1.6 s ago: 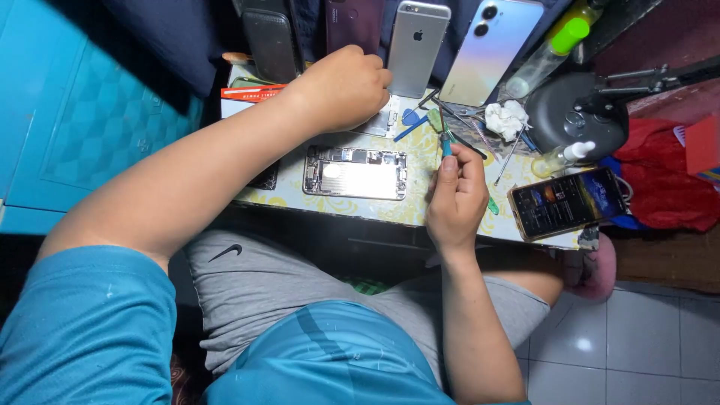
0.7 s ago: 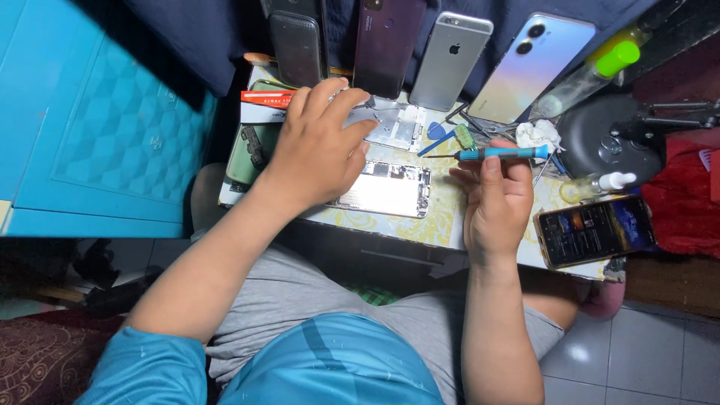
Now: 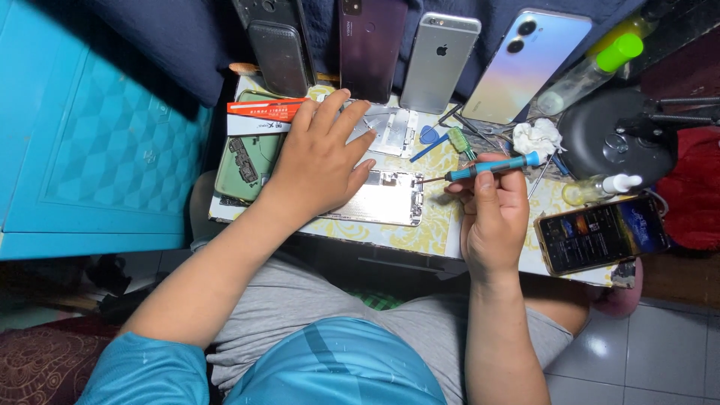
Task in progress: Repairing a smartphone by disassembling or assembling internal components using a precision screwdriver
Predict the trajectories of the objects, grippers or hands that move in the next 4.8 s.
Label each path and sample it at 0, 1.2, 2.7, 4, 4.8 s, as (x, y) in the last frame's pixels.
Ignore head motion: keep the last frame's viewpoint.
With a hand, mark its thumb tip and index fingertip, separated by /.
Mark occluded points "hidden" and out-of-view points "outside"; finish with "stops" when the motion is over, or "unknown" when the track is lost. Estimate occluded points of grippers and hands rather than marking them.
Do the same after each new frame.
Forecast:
blue precision screwdriver: (479, 170) (457, 185) (457, 179) (493, 173) (488, 177)
left hand: (372, 157)/(370, 136) (386, 192)/(382, 189) (385, 192)/(383, 189) (389, 242)/(385, 212) (389, 221)/(379, 196)
right hand: (485, 174)/(481, 156) (438, 194)/(514, 175) (442, 186)/(517, 161) (483, 174)/(548, 148) (474, 179)/(552, 157)

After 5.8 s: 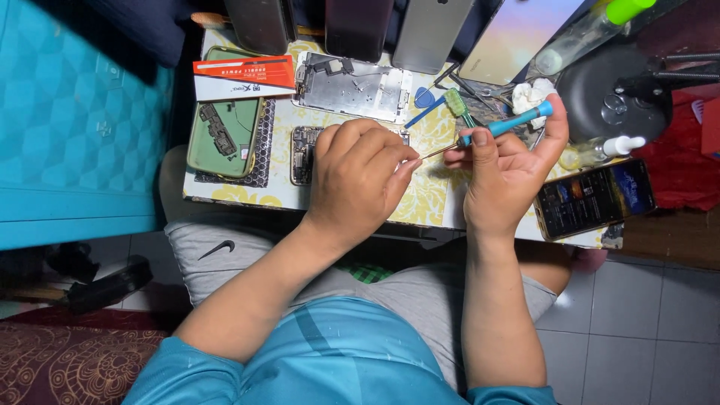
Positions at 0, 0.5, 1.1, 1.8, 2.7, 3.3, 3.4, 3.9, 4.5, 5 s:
blue precision screwdriver: (489, 130) (494, 127) (494, 128) (495, 128) (467, 145) (457, 145) (457, 145) (457, 143) stops
left hand: (414, 162)/(411, 156) (357, 97)/(358, 91) (351, 101)/(358, 88) (369, 120)/(368, 97) (384, 149)/(381, 151) (386, 152)/(382, 153) stops
right hand: (480, 130)/(550, 97) (483, 126)/(553, 93) (483, 126)/(554, 93) (485, 126)/(555, 94) (447, 151)/(534, 129) (439, 153)/(518, 130) (440, 152)/(519, 130) (437, 151)/(517, 128) (442, 147)/(525, 124) (443, 145)/(527, 120)

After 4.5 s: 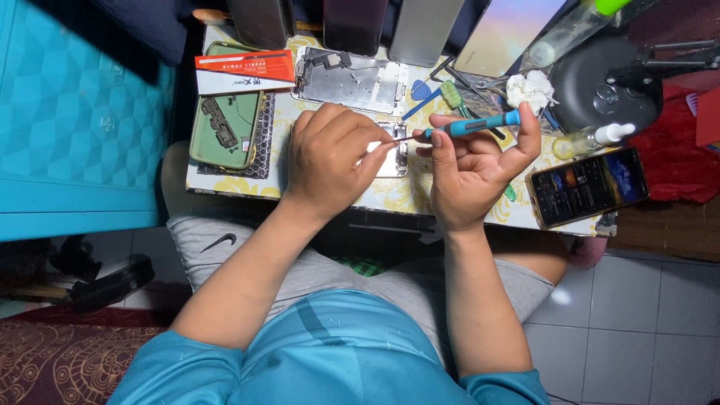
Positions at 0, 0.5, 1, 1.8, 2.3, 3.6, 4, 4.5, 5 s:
blue precision screwdriver: (459, 128) (459, 127) (461, 126) (458, 128) (454, 149) (424, 166) (412, 161) (407, 168) (408, 168)
left hand: (388, 142)/(384, 142) (389, 143)/(385, 142) (390, 142)/(383, 144) (396, 153)/(386, 130) (388, 220)/(378, 173) (378, 224)/(378, 177) (374, 218)/(377, 175) (376, 220)/(376, 175) (380, 221)/(378, 174)
right hand: (441, 135)/(521, 110) (442, 133)/(523, 106) (444, 134)/(525, 107) (441, 134)/(520, 108) (440, 157)/(498, 125) (425, 167)/(446, 151) (424, 174)/(439, 142) (412, 162)/(451, 158) (418, 165)/(438, 151)

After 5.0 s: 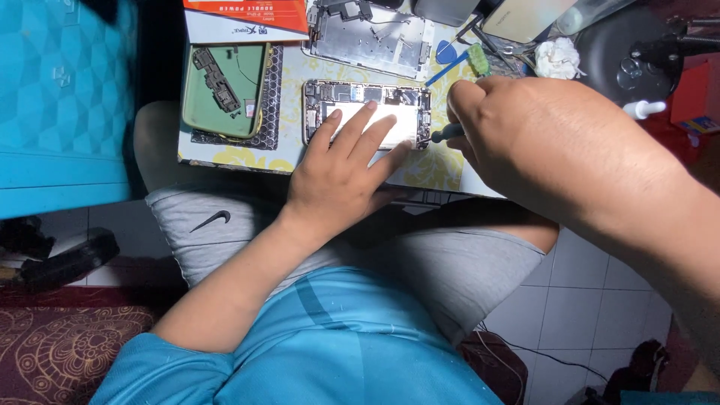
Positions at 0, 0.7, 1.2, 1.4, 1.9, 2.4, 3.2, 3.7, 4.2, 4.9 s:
left hand: (401, 189)/(407, 137) (397, 187)/(403, 140) (397, 190)/(406, 136) (396, 188)/(406, 137) (393, 185)/(410, 131) (386, 184)/(409, 132) (385, 191)/(410, 131) (382, 184)/(411, 130) (386, 187)/(402, 126) (383, 172)/(405, 130)
right hand: (466, 127)/(488, 113) (469, 129)/(491, 105) (458, 136)/(475, 109) (454, 136)/(474, 107) (445, 130)/(475, 102) (442, 105)/(500, 120) (459, 130)/(505, 130) (437, 130)/(502, 121) (452, 126)/(497, 114) (456, 112)/(504, 138)

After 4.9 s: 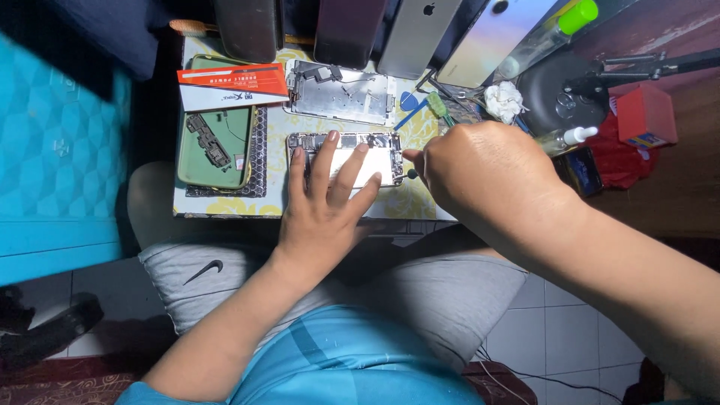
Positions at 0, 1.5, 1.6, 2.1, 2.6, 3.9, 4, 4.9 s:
blue precision screwdriver: (414, 173) (485, 140) (481, 130) (465, 141) (458, 144) (447, 148) (443, 150) (434, 151)
left hand: (361, 211)/(376, 173) (383, 129)/(387, 121) (384, 129)/(386, 124) (398, 140)/(394, 140) (397, 142)/(390, 145) (372, 180)/(363, 168) (368, 180)/(362, 167) (360, 187)/(359, 167)
right hand: (415, 156)/(459, 172) (481, 154)/(507, 130) (474, 153)/(509, 128) (440, 150)/(529, 129) (435, 152)/(519, 134) (428, 162)/(492, 125) (425, 164)/(486, 126) (407, 169)/(414, 150)

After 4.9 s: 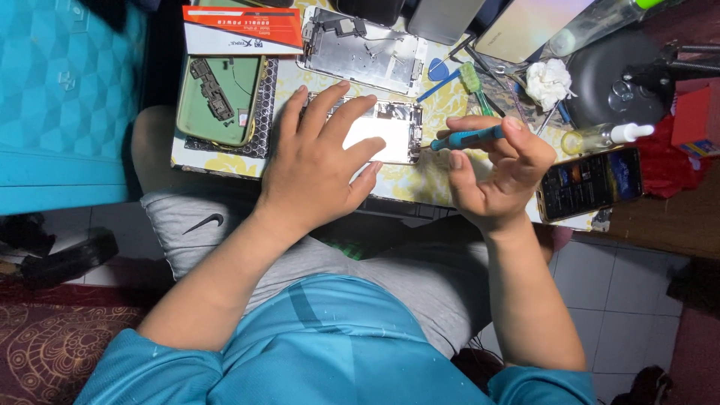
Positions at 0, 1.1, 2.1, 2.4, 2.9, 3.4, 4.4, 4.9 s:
blue precision screwdriver: (464, 138) (423, 145) (425, 151) (424, 151) (429, 149) (432, 149) (426, 148) (424, 147)
right hand: (430, 155)/(441, 135) (428, 141)/(456, 113) (423, 138)/(480, 152) (425, 140)/(480, 127) (424, 164)/(463, 123) (444, 151)/(463, 117) (438, 139)/(439, 129) (455, 139)/(444, 120)

